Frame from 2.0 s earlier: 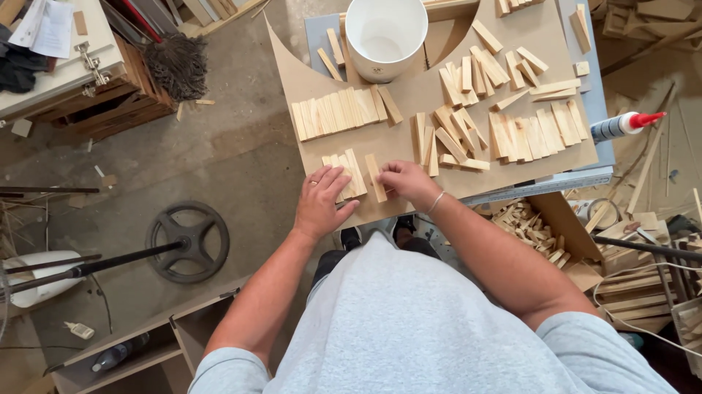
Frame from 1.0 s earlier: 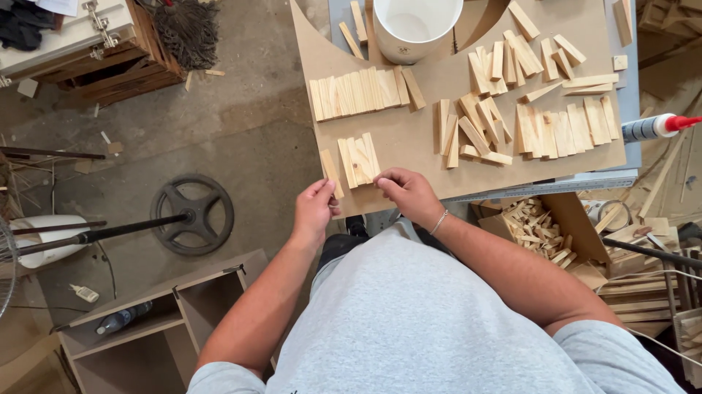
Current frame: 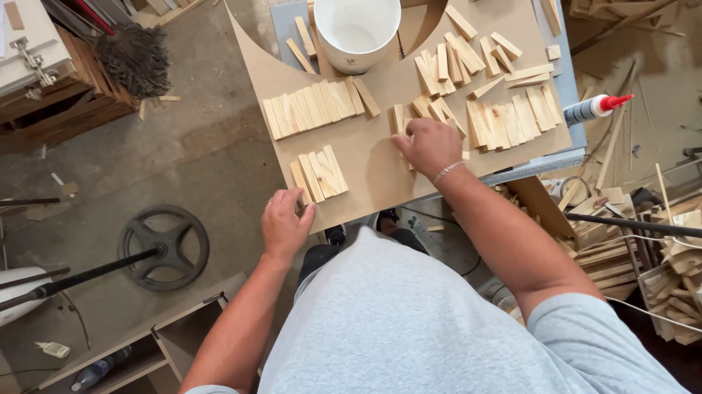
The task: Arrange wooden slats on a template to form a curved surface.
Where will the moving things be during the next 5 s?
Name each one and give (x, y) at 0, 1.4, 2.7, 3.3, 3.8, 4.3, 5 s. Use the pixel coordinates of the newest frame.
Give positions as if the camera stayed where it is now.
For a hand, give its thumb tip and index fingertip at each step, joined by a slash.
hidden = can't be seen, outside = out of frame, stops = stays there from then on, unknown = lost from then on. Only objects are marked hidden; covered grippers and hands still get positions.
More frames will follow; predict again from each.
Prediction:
tan wooden wedge slat: (301, 183) (301, 183) (299, 182) (328, 180) (331, 172) (329, 175) (305, 176)
pale wooden wedge slat: (398, 127) (352, 194) (358, 165) (332, 170) (336, 168) (334, 170) (354, 158)
left hand: (313, 207)/(302, 192) (333, 199)/(342, 202) (310, 197)/(295, 197) (330, 190)/(330, 178) (340, 183)/(340, 180) (335, 180)/(337, 179) (316, 183)/(308, 186)
right hand: (396, 138)/(410, 136) (351, 199)/(344, 186) (361, 181)/(361, 172) (341, 192)/(340, 175) (343, 190)/(346, 179) (350, 192)/(345, 178) (361, 180)/(364, 170)

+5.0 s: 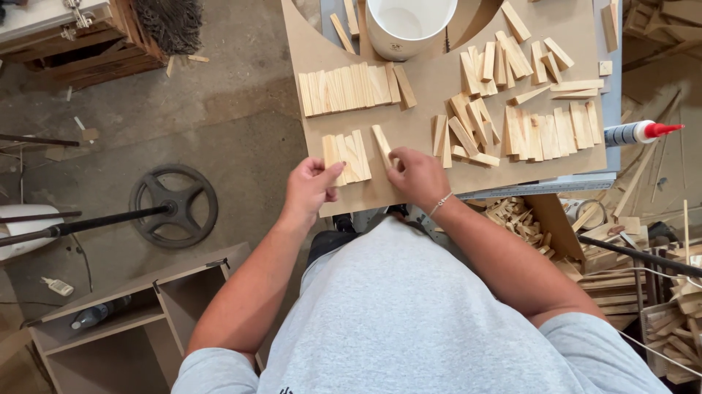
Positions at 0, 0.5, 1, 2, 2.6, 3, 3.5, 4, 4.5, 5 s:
tan wooden wedge slat: (331, 156) (315, 149) (314, 144) (373, 153) (382, 156) (379, 155) (382, 152) (386, 147) (379, 153) (376, 155)
left hand: (341, 165)/(332, 167) (313, 155)/(313, 155) (327, 172)/(317, 149) (367, 181)/(364, 172) (351, 194)/(338, 159) (346, 190)/(339, 162) stops
right hand: (386, 170)/(389, 160) (379, 174)/(379, 158) (390, 179)/(377, 152) (385, 165)/(384, 160) (388, 160)/(387, 150) (391, 184)/(383, 158) (389, 167)/(395, 166) (389, 165)/(394, 157) (383, 167)/(387, 157) (383, 169)/(387, 159)

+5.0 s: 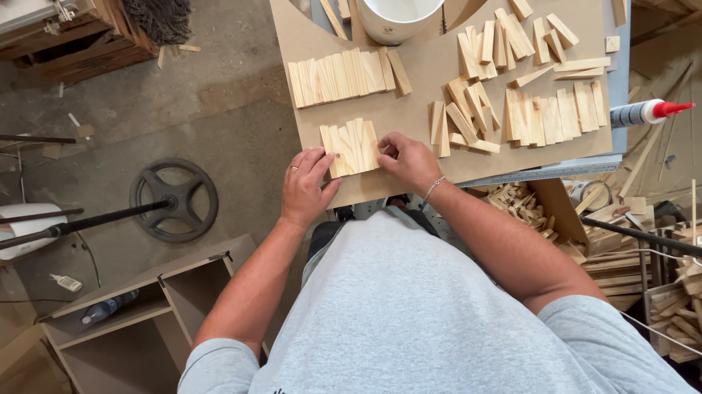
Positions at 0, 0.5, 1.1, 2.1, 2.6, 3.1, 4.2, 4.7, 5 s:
short wooden wedge slat: (437, 121) (437, 121) (437, 121) (316, 156) (322, 162) (323, 159) (316, 151) (341, 128) (415, 124)
long wooden wedge slat: (443, 136) (443, 136) (445, 127) (405, 139) (384, 137) (383, 137) (383, 136) (387, 132) (433, 139)
left hand: (340, 179)/(333, 155) (343, 179)/(332, 153) (408, 149)/(414, 131) (321, 172)/(309, 160) (334, 190)/(324, 163) (333, 181)/(326, 164) (320, 175)/(316, 161) (335, 155)/(334, 148) (409, 147)/(404, 146)
right hand: (378, 159)/(382, 148) (409, 155)/(416, 143) (442, 147)/(452, 146) (408, 165)/(413, 144) (395, 158)/(392, 140) (391, 161)/(390, 140) (388, 163)/(394, 136) (395, 158)/(404, 154) (435, 170)/(445, 161)

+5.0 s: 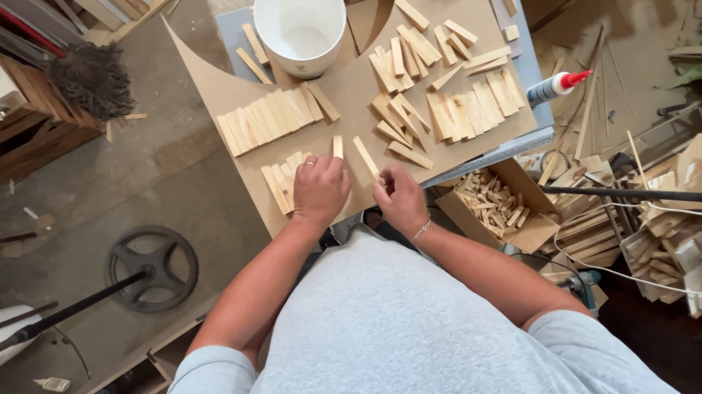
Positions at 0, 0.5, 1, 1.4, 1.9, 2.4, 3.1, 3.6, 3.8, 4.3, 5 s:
long wooden wedge slat: (366, 158) (275, 160) (256, 201) (246, 205) (255, 199) (258, 197) (286, 191) (269, 182) (284, 200) (283, 230) (286, 228)
light wooden wedge slat: (410, 154) (392, 146) (348, 167) (367, 147) (324, 161) (325, 167) (313, 173) stops
left hand: (343, 171)/(338, 171) (285, 172)/(279, 171) (267, 202)/(258, 211) (266, 226)/(252, 207) (276, 225)/(264, 204) (279, 222)/(268, 201) (302, 200)/(299, 188) (272, 188)/(291, 178) (295, 200)/(297, 187) (301, 223)/(306, 214) (315, 236)/(305, 216)
right hand: (377, 185)/(383, 175) (391, 151)/(397, 142) (357, 172)/(360, 151) (375, 161)/(382, 159) (330, 181)/(337, 173) (333, 196)/(328, 176) (323, 200)/(324, 194) (308, 245)/(330, 247) (304, 194)/(316, 193) (295, 236)/(316, 240) (291, 219)/(308, 230)

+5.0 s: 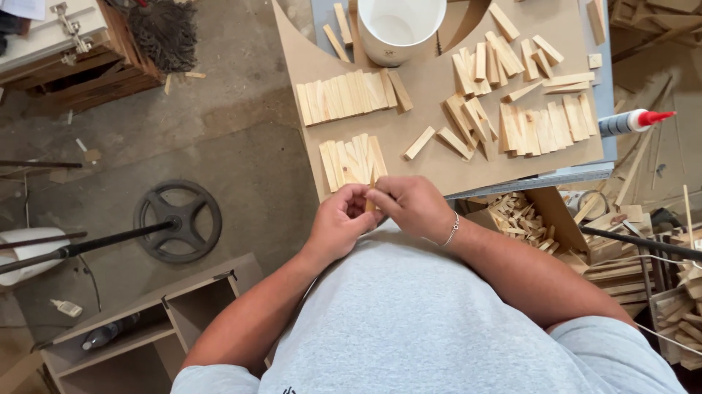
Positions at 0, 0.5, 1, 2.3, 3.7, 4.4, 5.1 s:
long wooden wedge slat: (371, 195) (313, 174) (316, 175) stops
thin wooden wedge slat: hidden hidden hidden hidden (480, 78) outside outside
left hand: (381, 213)/(372, 192) (316, 180)/(311, 174) (317, 181)/(311, 178) (332, 197)/(325, 173) (485, 103)/(485, 103) (421, 138)/(421, 135) (421, 136)/(419, 133)
right hand: (367, 191)/(379, 204) (380, 212)/(384, 210) (396, 209)/(399, 206) (434, 175)/(438, 173) (481, 129)/(491, 125) outside outside

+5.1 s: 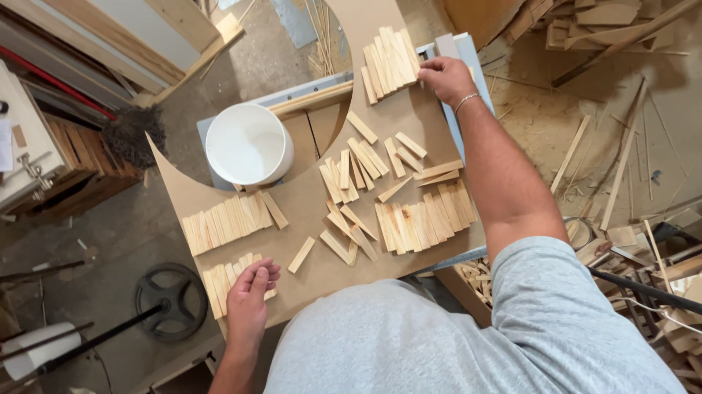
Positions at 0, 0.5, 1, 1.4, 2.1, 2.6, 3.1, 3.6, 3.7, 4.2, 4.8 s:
short wooden wedge slat: (301, 254) (301, 254) (301, 252) (298, 248) (282, 263) (297, 266) (295, 269) (300, 259) (296, 261) (289, 271) (278, 280)
thin wooden wedge slat: (410, 53) (410, 70) hidden hidden hidden hidden hidden hidden hidden hidden hidden
pointed wooden wedge slat: (341, 225) (341, 225) (341, 225) (342, 222) (272, 279) (268, 293) (287, 271) (284, 265) (282, 266) (270, 270) (266, 277)
left hand: (263, 270)/(271, 260) (264, 269)/(266, 259) (305, 270)/(295, 254) (309, 264)/(293, 249) (263, 300)/(254, 290) (259, 314)/(248, 316) (281, 308)/(267, 304) (289, 292)/(279, 293) (283, 291)/(271, 297) (261, 300)/(254, 294) (255, 305)/(251, 297)
right hand: (421, 74)/(419, 70) (445, 98)/(437, 98) (373, 233)/(372, 222) (354, 236)/(363, 235) (300, 280)/(300, 268) (301, 287)/(298, 276) (303, 294)/(297, 273) (304, 279)/(308, 269) (304, 281)/(309, 271) (296, 290)/(298, 275) (286, 301)/(287, 283)

